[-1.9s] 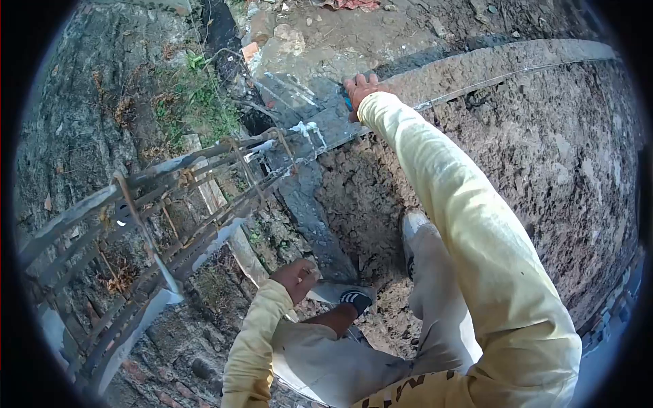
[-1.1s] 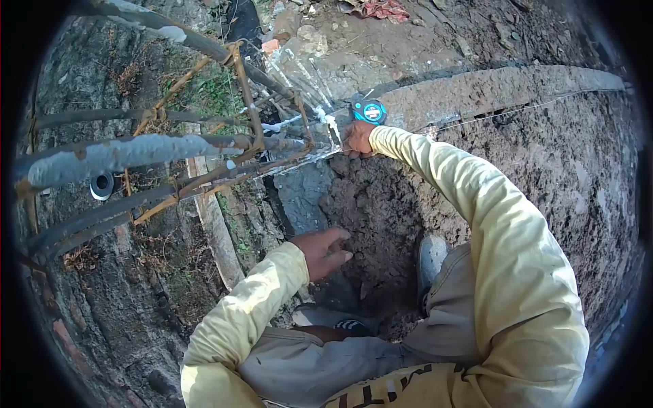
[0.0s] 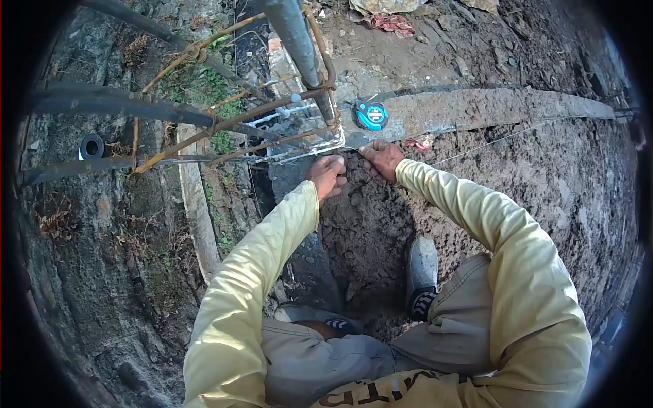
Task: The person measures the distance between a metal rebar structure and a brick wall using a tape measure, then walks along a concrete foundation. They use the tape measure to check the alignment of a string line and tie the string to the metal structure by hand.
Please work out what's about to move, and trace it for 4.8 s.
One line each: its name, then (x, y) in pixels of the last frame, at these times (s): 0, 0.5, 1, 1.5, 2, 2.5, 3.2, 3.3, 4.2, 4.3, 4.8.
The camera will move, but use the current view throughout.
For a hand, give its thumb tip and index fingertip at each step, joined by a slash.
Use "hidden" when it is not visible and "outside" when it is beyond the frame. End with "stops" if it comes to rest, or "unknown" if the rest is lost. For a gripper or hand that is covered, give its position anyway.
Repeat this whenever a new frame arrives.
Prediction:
blue tape measure: (371, 115) (371, 115) (371, 115) (371, 115) (371, 115) (371, 115) (371, 115) (371, 115) (381, 169) (355, 193) (283, 222)
thin white string line: (480, 147) (477, 138) (466, 159) (447, 153) (461, 163) (471, 170) (462, 157) (457, 149) (412, 192) (410, 193) (493, 188)
left hand: (343, 159)/(341, 161) (337, 158)/(335, 159) (326, 171)/(329, 173) (288, 183)/(290, 185) (273, 180)/(274, 181) (271, 179)/(272, 180) (249, 184)/(253, 186) (238, 188)/(240, 188) (272, 197)/(273, 196) (288, 200)/(289, 195) (284, 226)/(281, 217)
right hand: (360, 151)/(362, 156) (355, 160)/(357, 160) (339, 192)/(341, 191) (307, 177)/(308, 176) (286, 185)/(290, 186) (291, 173)/(291, 173) (381, 156)/(387, 149) (382, 124)/(393, 114) (385, 164)/(367, 160) (358, 192)/(339, 177) (279, 199)/(270, 216)

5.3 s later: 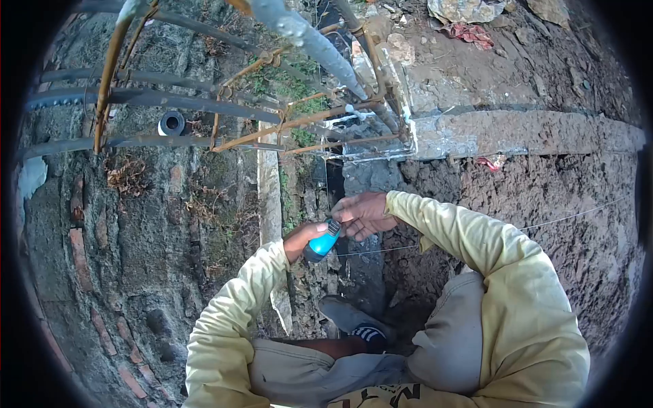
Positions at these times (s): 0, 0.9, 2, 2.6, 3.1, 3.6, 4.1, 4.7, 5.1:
blue tape measure: (322, 241) (301, 253) (240, 221) (207, 202) (192, 196) stops
thin white string line: (536, 225) (416, 263) (411, 260) (382, 247) (379, 255) (378, 259) (373, 261) (399, 280) (404, 279)
left hand: (325, 224)/(338, 230) (317, 252)/(305, 248) (287, 240)/(253, 213) (249, 223)/(213, 190) (255, 225)/(188, 172) (259, 220)/(191, 182) (262, 221)/(192, 179) (245, 220)/(172, 150) (247, 222)/(176, 150)
right hand: (336, 217)/(335, 219) (358, 192)/(350, 192) (356, 171)/(354, 170) (351, 172)/(348, 171) (351, 169)/(350, 169) stops

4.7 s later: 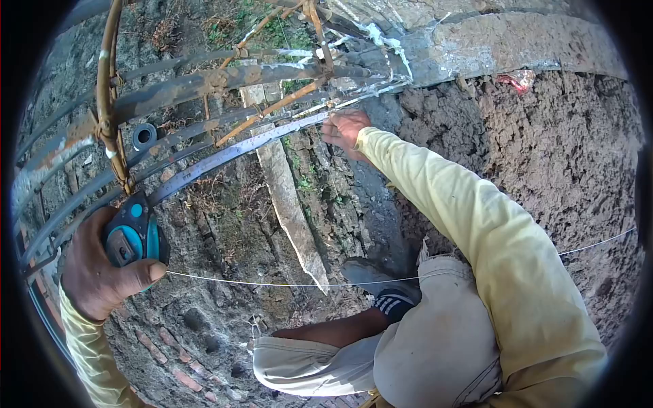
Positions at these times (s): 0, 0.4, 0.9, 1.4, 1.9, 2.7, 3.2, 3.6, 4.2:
blue tape measure: (134, 237) (136, 237) (167, 267) (194, 278) (283, 296) (352, 283) (381, 278) (378, 278) (373, 241)
thin white string line: (388, 282) (395, 280) (398, 286) (374, 293) (419, 287) hidden (638, 198) (633, 182) (637, 174)
left hand: (160, 271)/(101, 212) (161, 273)/(103, 211) (193, 302)/(154, 261) (211, 308)/(181, 280) (287, 307)/(289, 288) (346, 293)/(362, 273) (377, 284)/(395, 267) (392, 268)/(404, 259) (378, 237)/(377, 224)
right hand: (330, 114)/(329, 116) (330, 115)/(328, 115) (327, 115)/(326, 115) (330, 116)/(329, 116) (355, 165)/(367, 164) (375, 205)/(385, 204) (344, 202)/(358, 204) (351, 179)/(374, 183) (380, 218)/(392, 208)

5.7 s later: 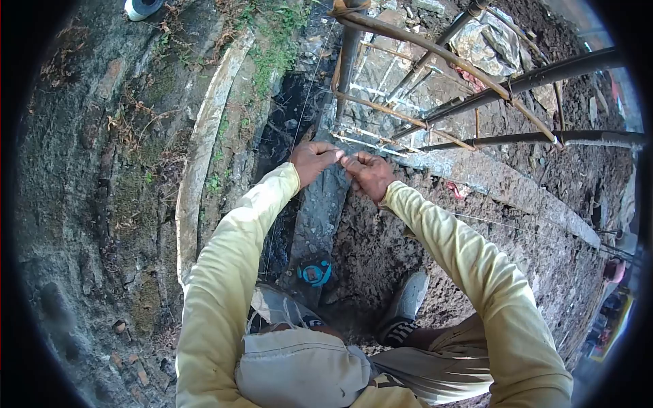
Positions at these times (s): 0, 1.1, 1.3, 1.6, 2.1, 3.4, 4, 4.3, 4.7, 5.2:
thin white string line: (485, 220) (476, 203) (477, 207) (476, 209) (477, 207) (477, 209) (476, 220) (479, 220) (494, 241) (439, 248)
left hand: (341, 153)/(340, 154) (335, 118)/(333, 122) (329, 117)/(327, 119) (322, 113)/(323, 117) (314, 113)/(314, 116) (323, 112)/(323, 113) (339, 191)/(342, 180) (341, 190)/(345, 178) (340, 198)/(346, 193) (338, 205)/(339, 207)
right hand: (343, 161)/(346, 169) (342, 117)/(338, 119) (344, 127)/(340, 127) (343, 145)/(345, 146) (343, 145)/(344, 146) (342, 142)/(342, 145) (327, 173)/(330, 175) (325, 178)/(329, 175) (326, 176)/(328, 174) (384, 197)/(383, 188)

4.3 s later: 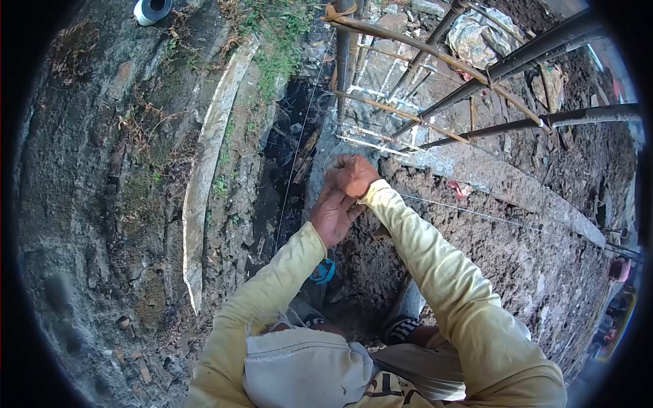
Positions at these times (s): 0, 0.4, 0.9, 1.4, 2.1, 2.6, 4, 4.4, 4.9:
thin white string line: (480, 214) (494, 235) (441, 243) (416, 224) (524, 243) (514, 236) (525, 231) (518, 229) (524, 228)
left hand: (344, 187)/(347, 176) (342, 195)/(348, 190) (341, 202)/(342, 204) (349, 191)/(351, 192) (363, 199)/(366, 197) (365, 197)/(368, 193) (394, 182)/(394, 183) (394, 178)/(395, 178) (395, 178)/(397, 178)
right hand: (328, 175)/(332, 174) (329, 175)/(331, 172) (385, 194)/(385, 185) (362, 194)/(364, 197) (371, 211)/(365, 191) (364, 213)/(360, 188) (418, 192)/(416, 173) (395, 183)/(391, 174) (409, 191)/(406, 188)

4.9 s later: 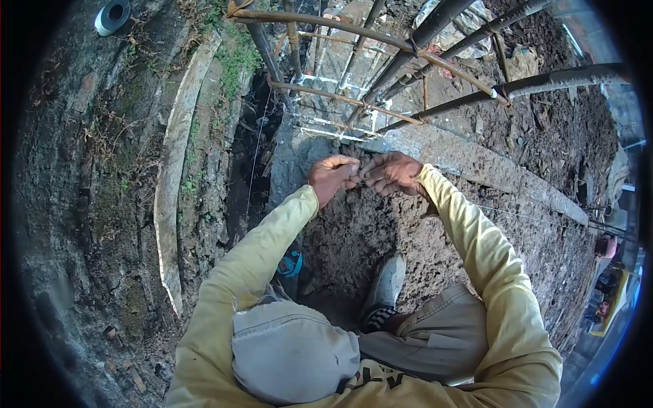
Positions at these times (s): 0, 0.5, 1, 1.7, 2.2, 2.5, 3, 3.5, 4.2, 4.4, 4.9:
thin white string line: (495, 210) (495, 215) (495, 222) (497, 227) (493, 226) (497, 221) (484, 207) (467, 188) (457, 180) stops
left hand: (354, 165)/(356, 165) (360, 177)/(362, 174) (360, 184)/(361, 182) (357, 192)/(352, 181) (355, 194)/(347, 186) (356, 184)/(358, 177) (344, 173)/(345, 172) (311, 139)/(311, 137) stops
right hand: (368, 178)/(366, 175) (372, 181)/(360, 165) (382, 192)/(369, 175) (370, 190)/(367, 187) (366, 193)/(370, 187) (360, 177)/(361, 176) (348, 157)/(348, 155) (331, 147)/(334, 146) (325, 144)/(329, 146) (325, 143)/(329, 144) (321, 139)/(327, 144)

